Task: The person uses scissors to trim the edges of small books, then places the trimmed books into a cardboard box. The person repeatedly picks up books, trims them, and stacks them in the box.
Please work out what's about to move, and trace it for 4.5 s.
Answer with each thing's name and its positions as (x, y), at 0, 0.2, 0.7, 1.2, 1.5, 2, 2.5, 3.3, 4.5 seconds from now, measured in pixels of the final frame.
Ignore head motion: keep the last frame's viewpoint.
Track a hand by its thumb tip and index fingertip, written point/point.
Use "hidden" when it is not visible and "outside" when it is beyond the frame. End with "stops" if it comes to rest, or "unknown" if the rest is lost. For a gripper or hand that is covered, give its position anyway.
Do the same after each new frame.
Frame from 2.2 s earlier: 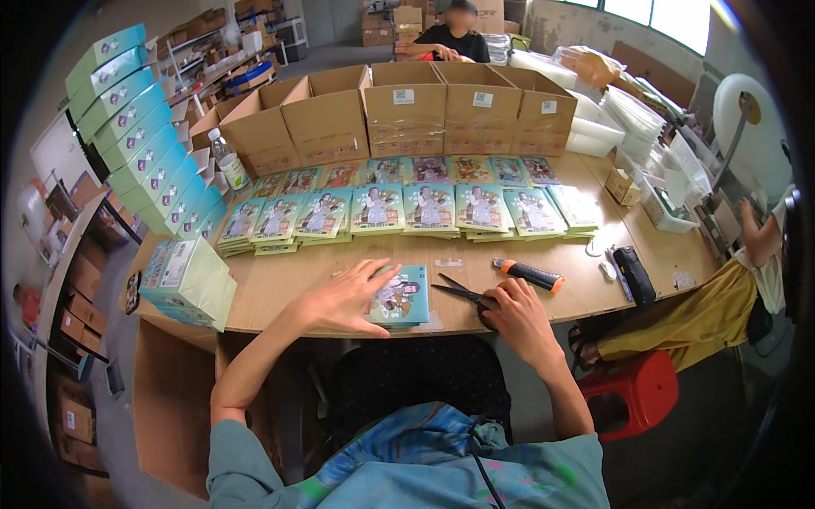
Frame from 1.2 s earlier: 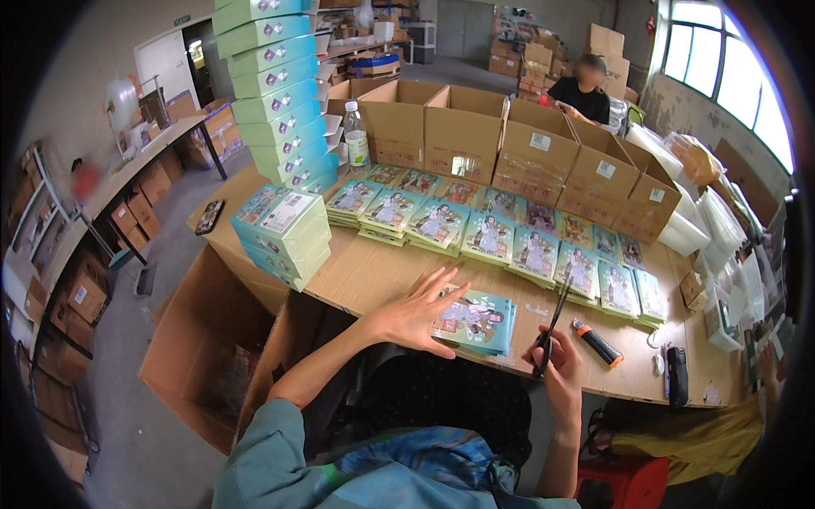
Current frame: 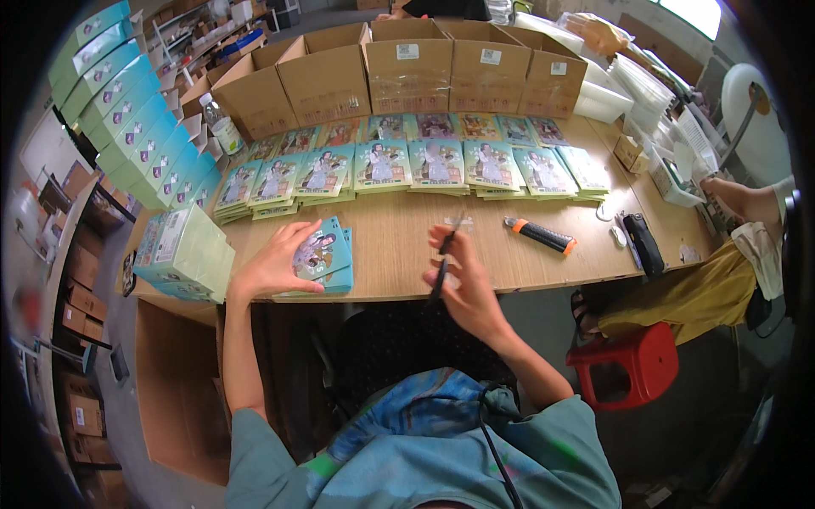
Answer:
black scissors: (443, 263) (497, 254) (517, 246) (514, 245) (530, 243) (488, 266) (462, 281) (461, 280) (473, 280)
teal illustrated booklet packet: (316, 251) (316, 253) (419, 247) (397, 214) (400, 217) (394, 199) (408, 215) (401, 215) (418, 232)
left hand: (320, 294)/(319, 222) (317, 291)/(317, 217) (440, 285)/(401, 209) (451, 256)/(395, 170) (446, 254)/(386, 178) (401, 233)/(377, 154) (394, 242)/(418, 174) (394, 242)/(404, 168) (412, 262)/(419, 186)
right hand: (420, 274)/(437, 229) (472, 269)/(489, 227) (488, 267)/(505, 229) (514, 254)/(495, 227) (522, 257)/(508, 228) (464, 298)/(470, 253) (442, 313)/(447, 264) (443, 310)/(448, 275) (456, 304)/(456, 277)

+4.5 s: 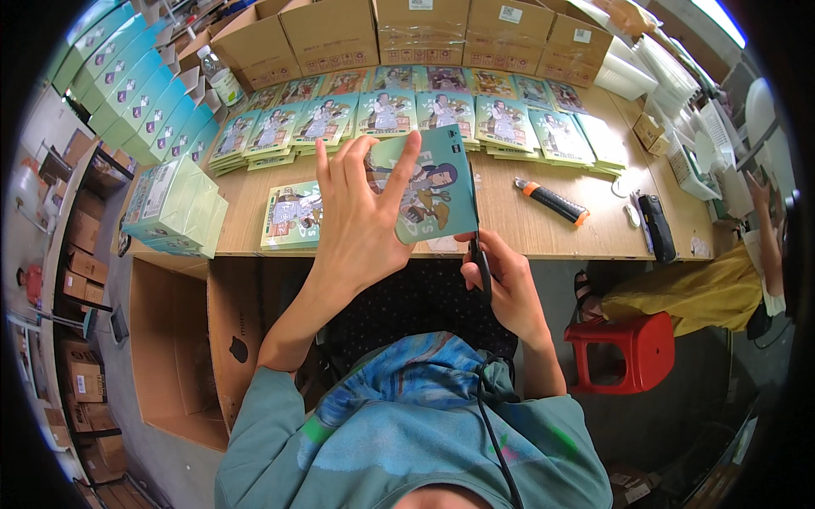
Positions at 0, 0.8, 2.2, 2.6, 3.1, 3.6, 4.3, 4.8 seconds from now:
black scissors: (478, 242) (485, 238) (483, 222) (479, 221) (480, 213) (480, 210) (475, 208) (491, 220)
teal illustrated booklet packet: (420, 185) (429, 200) (433, 221) (432, 223) (433, 222) (423, 206) (377, 227) (417, 227)
left hand: (412, 217)/(423, 133) (416, 232)/(437, 151) (411, 256)/(446, 179) (408, 260)/(446, 185) (409, 254)/(446, 179) (405, 237)/(422, 156) (391, 198)/(345, 147) (425, 234)/(401, 168)
right hand: (457, 266)/(459, 237) (463, 260)/(463, 228) (468, 244)/(457, 230) (464, 241)/(457, 221) (465, 232)/(457, 219) (461, 224)/(469, 213) (484, 229)/(490, 212) (495, 231)/(481, 200)

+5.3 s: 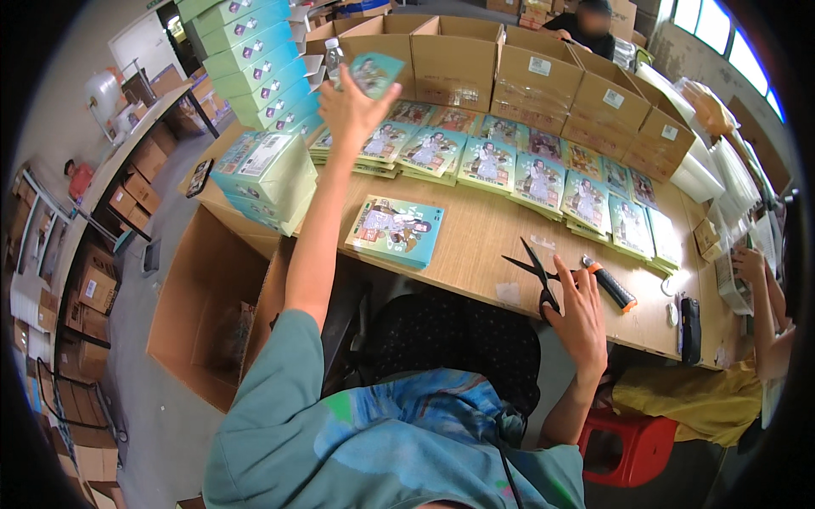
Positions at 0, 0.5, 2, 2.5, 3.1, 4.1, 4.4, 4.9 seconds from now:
black scissors: (540, 274) (546, 269) (586, 281) (565, 304) (509, 284) (513, 288) (518, 293) (520, 291)
teal illustrated booklet packet: (396, 229) (396, 229) (433, 172) (497, 211) (493, 207) (489, 211) (498, 228) (498, 228)
left hand: (399, 91)/(339, 66) (386, 112)/(367, 87) (384, 188)/(456, 117) (508, 271)/(492, 167) (490, 235)/(486, 149) (482, 236)/(492, 159) (481, 244)/(512, 177) (481, 255)/(508, 179)
right hand: (548, 307)/(561, 256) (549, 304)/(570, 251) (558, 309)/(596, 273) (546, 327)/(565, 278) (482, 310)/(509, 268) (488, 316)/(509, 290) (487, 316)/(506, 287) (494, 311)/(510, 292)

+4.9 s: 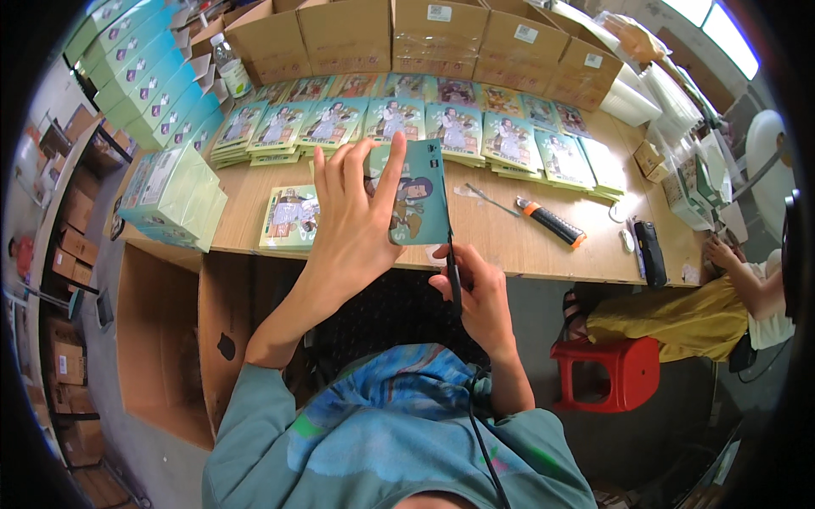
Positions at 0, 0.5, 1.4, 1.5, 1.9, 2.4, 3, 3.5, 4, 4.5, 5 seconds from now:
black scissors: (451, 252) (456, 251) (460, 245) (455, 242) (466, 239) (471, 235) (455, 219) (456, 221) (448, 220) stops
teal illustrated booklet packet: (404, 192) (410, 207) (413, 214) (407, 211) (422, 211) (433, 220) (412, 216) (411, 217) (401, 211) (398, 211) (385, 201)
left hand: (398, 223)/(405, 135) (402, 244)/(416, 157) (410, 249)/(422, 161) (410, 252)/(417, 163) (417, 251)/(425, 162) (423, 257)/(433, 174) (413, 252)/(421, 172) (407, 251)/(419, 170) (394, 242)/(409, 162) (390, 244)/(412, 169) (380, 238)/(404, 161)
right hand: (426, 279)/(440, 255) (432, 274)/(439, 243) (435, 264)/(435, 240) (433, 262)/(431, 236) (445, 255)/(446, 247) (453, 246)/(446, 242) (443, 231)/(438, 238) (440, 235)/(445, 239) (429, 231)/(442, 236) (425, 228)/(435, 229) (426, 235)/(445, 226)

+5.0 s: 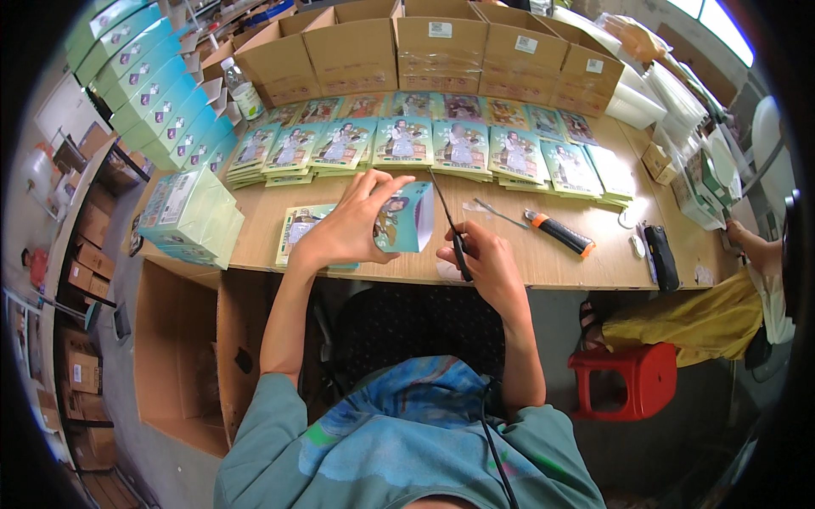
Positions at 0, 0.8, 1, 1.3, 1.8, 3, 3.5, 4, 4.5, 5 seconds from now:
black scissors: (455, 234) (489, 217) (492, 211) (507, 211) (544, 209) (562, 265) (540, 264) (481, 271) stops
teal illustrated booklet packet: (397, 218) (372, 165) (410, 138) (467, 126) (470, 145) stops
teal illustrated booklet packet: (307, 232) (307, 232) (307, 232) (307, 232) (307, 232) (308, 166) (409, 185) (438, 198) (438, 193) (443, 198)
left hand: (393, 253)/(413, 179) (403, 212)/(368, 132) (449, 140)/(389, 91) (502, 117)/(446, 83) (487, 126)/(468, 116) (331, 243)/(313, 139) (426, 247)/(389, 137) (408, 239)/(452, 174) (404, 239)/(449, 170) (408, 244)/(455, 175)
right hand: (437, 250)/(456, 241) (438, 250)/(484, 180) (455, 244)/(484, 182) (471, 237)/(498, 180) (524, 224)/(530, 181) (555, 310)/(532, 235) (524, 301)/(515, 241) (443, 301)/(474, 252) stops

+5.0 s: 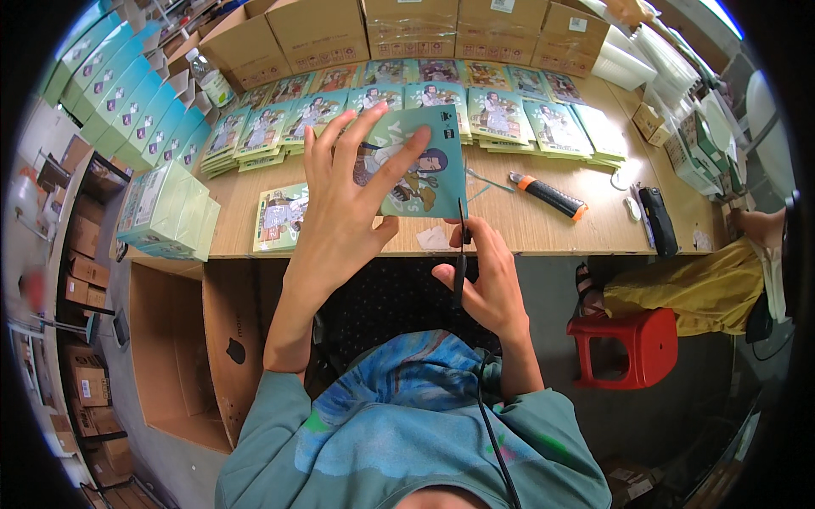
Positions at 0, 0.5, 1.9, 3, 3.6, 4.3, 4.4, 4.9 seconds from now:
black scissors: (462, 242) (462, 236) (471, 227) (469, 223) (468, 213) (467, 206) (468, 202) (466, 197)
teal illustrated booklet packet: (410, 163) (406, 159) (418, 194) (418, 201) (417, 210) (419, 213) (420, 209) (403, 197)
left hand: (383, 216)/(424, 138) (376, 214)/(416, 133) (386, 241)/(440, 169) (386, 248)/(443, 174) (392, 255)/(445, 184) (394, 256)/(440, 184) (392, 250)/(437, 175) (395, 239)/(393, 128)
right hand: (427, 271)/(455, 220) (431, 268)/(452, 233) (441, 264)/(453, 222) (441, 247)/(469, 192) (445, 236)/(460, 191) (446, 225)/(456, 194) (446, 224)/(457, 196) (468, 225)/(508, 148)

